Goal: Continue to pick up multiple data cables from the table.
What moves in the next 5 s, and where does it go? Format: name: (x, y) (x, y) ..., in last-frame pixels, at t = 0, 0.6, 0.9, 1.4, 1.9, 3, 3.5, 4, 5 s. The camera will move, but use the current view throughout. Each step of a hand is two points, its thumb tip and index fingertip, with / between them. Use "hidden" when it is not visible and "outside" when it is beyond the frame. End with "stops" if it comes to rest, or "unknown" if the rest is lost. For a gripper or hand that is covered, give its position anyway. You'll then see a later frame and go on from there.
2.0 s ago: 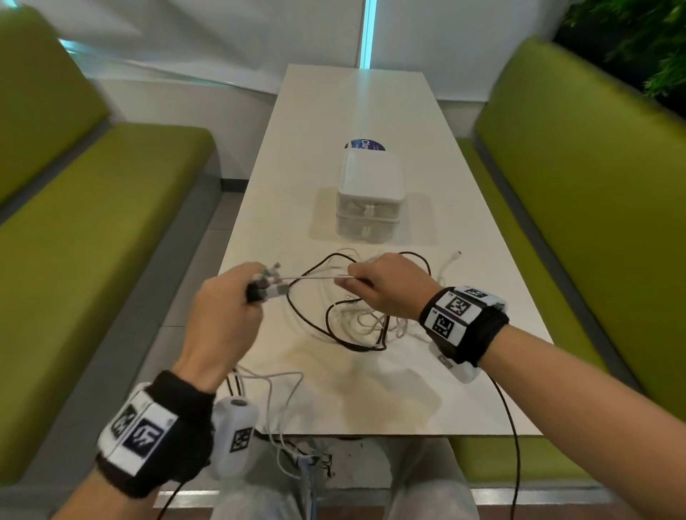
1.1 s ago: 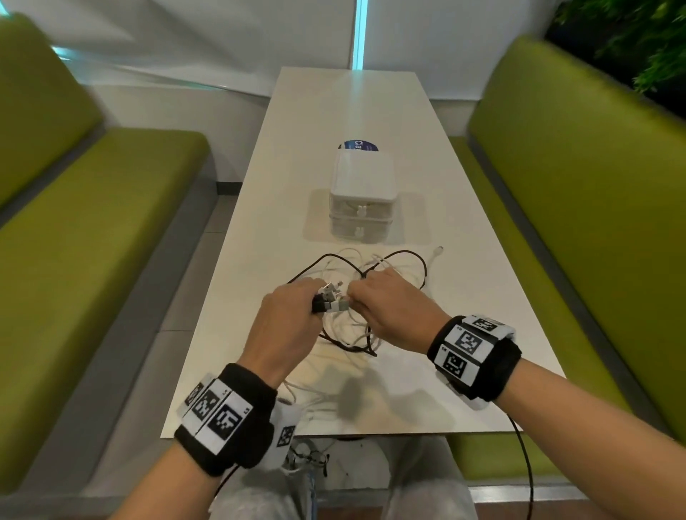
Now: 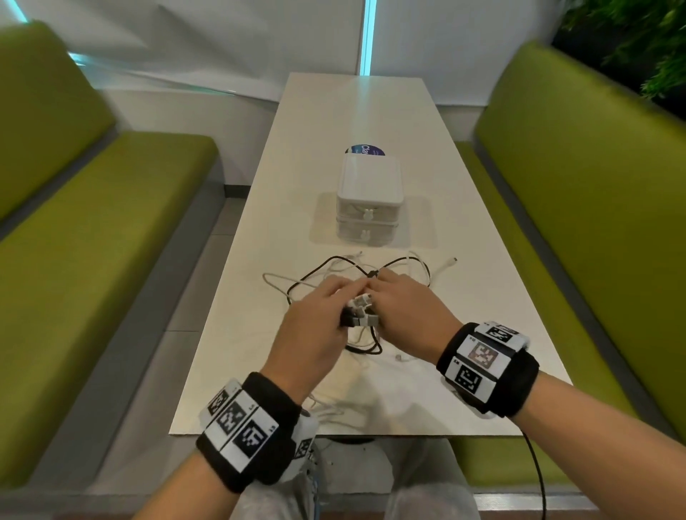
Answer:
bunch of data cables: (359, 311) (290, 284) (364, 307) (332, 261) (323, 281) (311, 277) (311, 323) (288, 302) (259, 295)
black data cable: (362, 272) (353, 303) (361, 281) (368, 307) (362, 310) (354, 315) stops
white data cable: (362, 335) (359, 313) (375, 340) (363, 321) (360, 316) (359, 324) (350, 372) (350, 389) (323, 431)
left hand: (334, 317)/(368, 279) (271, 294)/(303, 271) (347, 311)/(370, 288) (329, 270)/(355, 256) (301, 286)/(331, 242) (304, 278)/(320, 271) (309, 327)/(319, 323) (293, 304)/(301, 346) (293, 278)/(309, 334)
right hand: (364, 308)/(363, 308) (376, 299)/(391, 309) (384, 303)/(379, 305) (376, 298)/(394, 308) (378, 285)/(390, 300) (363, 282)/(368, 290) (339, 351)/(339, 356) (357, 344)/(350, 335) (330, 431)/(339, 443)

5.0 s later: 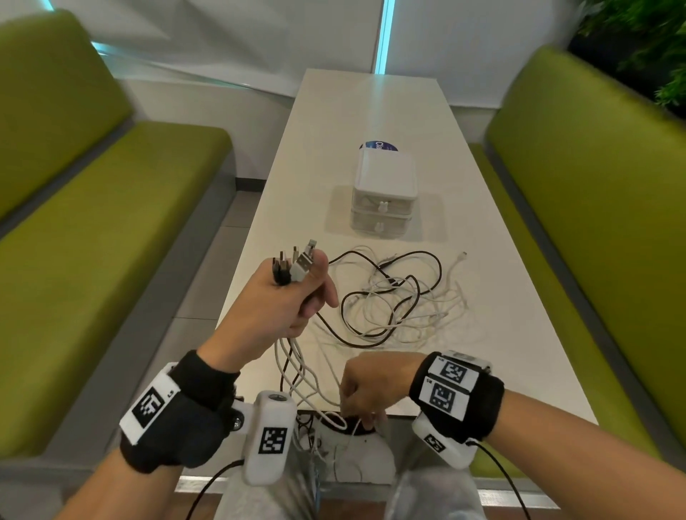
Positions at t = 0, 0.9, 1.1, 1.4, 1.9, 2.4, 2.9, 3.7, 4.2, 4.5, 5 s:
bunch of data cables: (293, 266) (305, 244) (305, 242) (305, 237) (318, 246) (312, 249) (327, 246) (310, 229) (363, 258) (355, 254) (273, 224)
black data cable: (381, 294) (381, 294) (381, 294) (381, 294) (381, 294) (381, 294) (381, 294) (381, 294) (381, 294) (381, 294) (395, 281)
white data cable: (407, 311) (407, 311) (407, 311) (407, 311) (404, 288) (407, 291) (390, 281) (411, 288) (414, 294) (411, 291) (425, 268)
left hand: (325, 251)/(336, 305) (335, 230)/(344, 285) (338, 230)/(345, 284) (336, 222)/(346, 275) (346, 227)/(363, 279) (339, 231)/(353, 282) (352, 232)/(366, 245) (333, 210)/(346, 257) (389, 250)/(381, 261) (380, 239)/(392, 267) (299, 213)/(309, 245)
right hand: (343, 406)/(352, 419) (384, 366)/(413, 364) (371, 361)/(370, 354) (351, 321)/(355, 326) (364, 327)/(368, 326) (350, 318)/(351, 325) (368, 277)/(369, 287) (368, 309)/(398, 327) (376, 297)/(404, 309) (370, 303)/(399, 314) (404, 272)/(424, 294)

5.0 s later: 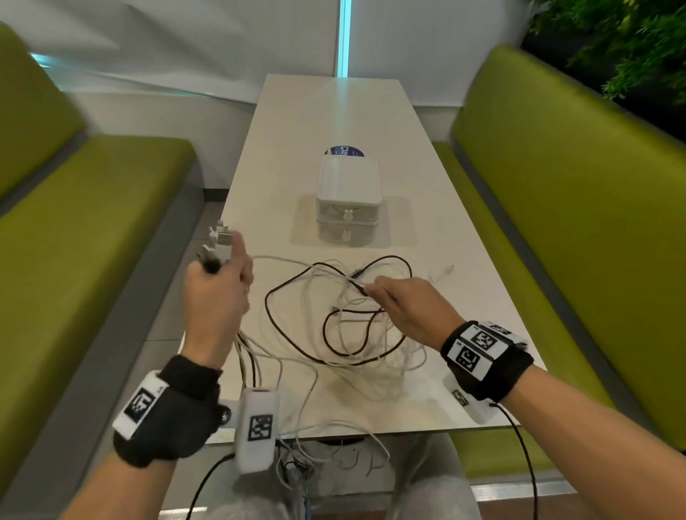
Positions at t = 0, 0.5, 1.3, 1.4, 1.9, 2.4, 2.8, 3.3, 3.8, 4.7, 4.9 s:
bunch of data cables: (218, 250) (333, 284) (338, 289) (332, 290) (286, 285) (225, 268) (205, 277) (340, 303) (262, 273) (327, 293) (320, 303)
black data cable: (343, 309) (349, 310) (348, 338) (345, 334) (332, 311) (327, 309) (332, 305) (323, 274) (343, 302) stops
white data cable: (359, 306) (359, 332) (331, 323) (332, 327) (313, 319) (307, 295) (318, 290) (334, 340) (346, 302) (346, 338) (336, 345)
left hand: (247, 234)/(260, 269) (316, 288)/(323, 293) (314, 304)/(334, 249) (308, 300)/(330, 278) (276, 285)/(290, 288) (234, 274)/(248, 265) (220, 274)/(239, 264) (318, 309)/(341, 275) (251, 276)/(268, 277) (328, 296)/(334, 318) (326, 300)/(329, 327)
right hand: (367, 286)/(389, 307) (350, 287)/(364, 295) (351, 290)/(346, 294) (351, 290)/(339, 287) (318, 286)/(336, 294) (353, 290)/(352, 290) (366, 291)/(367, 295) (355, 305)/(354, 304) (374, 295)/(371, 298) (357, 290)/(353, 288) (352, 293)/(355, 299)

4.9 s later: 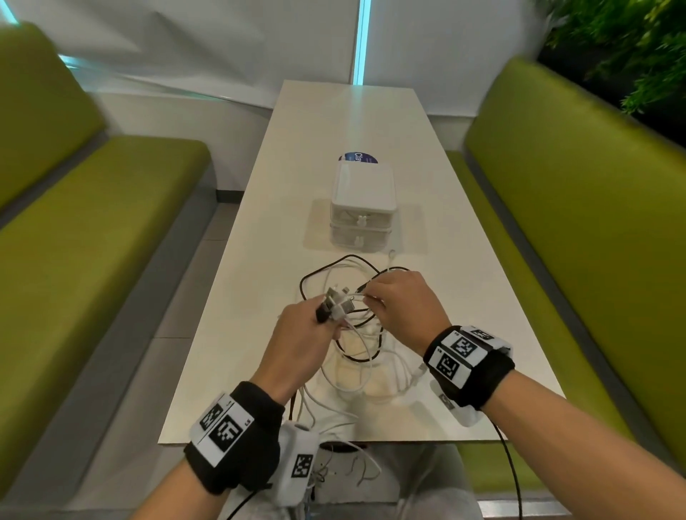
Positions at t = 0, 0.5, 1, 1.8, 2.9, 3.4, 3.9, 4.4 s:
bunch of data cables: (334, 307) (312, 301) (312, 306) (310, 328) (300, 319) (309, 318) (330, 317) (334, 321)
black data cable: (357, 309) (362, 331) stops
white data cable: (364, 348) (365, 343) (370, 349) (360, 372) (361, 386) (377, 394) (391, 394) (397, 373)
left hand: (340, 304)/(344, 332) (315, 299)/(324, 321) (318, 301)/(323, 329) (322, 323)/(333, 347) (316, 307)/(324, 343) (324, 308)/(333, 342) (341, 310)/(349, 341) (356, 310)/(361, 346)
right hand: (365, 298)/(367, 305) (362, 318)/(356, 295) (369, 319)/(378, 301) (363, 345)/(351, 343) (393, 388)/(355, 389) (415, 406)/(370, 411) (431, 388)/(398, 378) (408, 343)/(419, 356)

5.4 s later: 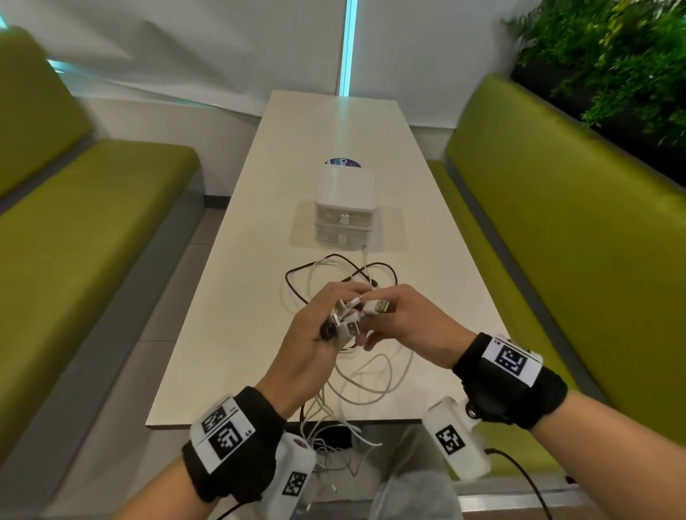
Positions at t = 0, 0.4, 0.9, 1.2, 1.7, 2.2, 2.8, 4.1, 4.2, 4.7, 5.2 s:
bunch of data cables: (340, 323) (321, 314) (310, 307) (311, 313) (237, 279) (341, 327) (317, 372) (298, 286) (315, 289) (311, 289) (262, 292)
white data cable: (375, 365) (367, 368) (363, 381) (362, 381) (337, 341) (354, 369) (378, 347) (345, 347) (339, 358) (338, 369) (342, 356)
left hand: (350, 325)/(370, 293) (335, 308)/(352, 287) (321, 307)/(332, 285) (328, 309)/(333, 285) (257, 261)/(285, 287) (350, 329)/(365, 330) (338, 377)/(339, 399) (304, 286)/(319, 263) (315, 293)/(331, 257) (330, 290)/(339, 285) (299, 295)/(312, 287)
right hand: (354, 314)/(348, 323) (339, 304)/(329, 310) (331, 321)/(310, 324) (331, 324)/(317, 337) (351, 333)/(370, 344) (361, 357)/(391, 367) (387, 322)/(419, 335) (348, 316)/(340, 247) (350, 332)/(324, 264) (336, 294)/(324, 285) (333, 297)/(333, 293)

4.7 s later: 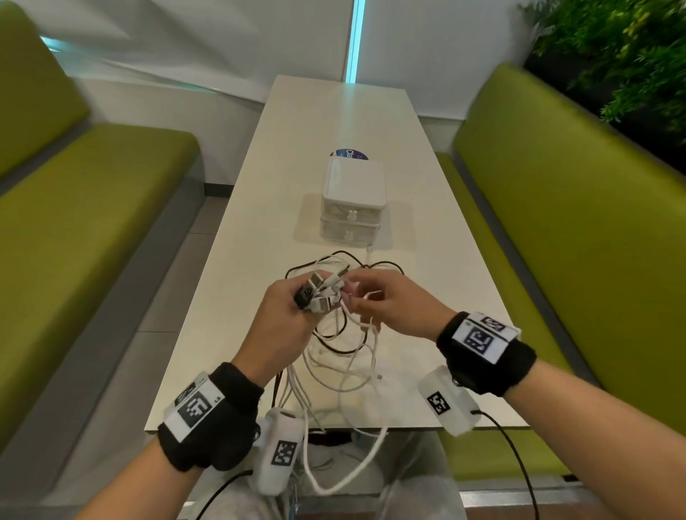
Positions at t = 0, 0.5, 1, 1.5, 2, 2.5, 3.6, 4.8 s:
bunch of data cables: (320, 295) (270, 301) (313, 338) (288, 368) (281, 308) (289, 304) (280, 289) (254, 259)
white data cable: (348, 381) (356, 372) (338, 396) (364, 454) (322, 467) hidden hidden hidden
white data cable: (347, 293) (347, 293) (347, 293) (347, 293) (347, 293) (351, 322) (324, 257) (325, 453)
left hand: (340, 296)/(351, 291) (310, 304)/(324, 296) (302, 344)/(328, 347) (312, 372)/(329, 375) (307, 304)/(324, 322) (313, 298)/(328, 305) (300, 279)/(317, 285) (283, 245)/(299, 285)
right hand: (346, 299)/(334, 290) (341, 299)/(341, 294) (362, 259)/(365, 268) (374, 398)/(352, 385) (346, 444)/(343, 445) (376, 298)/(370, 300) (340, 257)/(341, 261) (329, 340)/(335, 375)

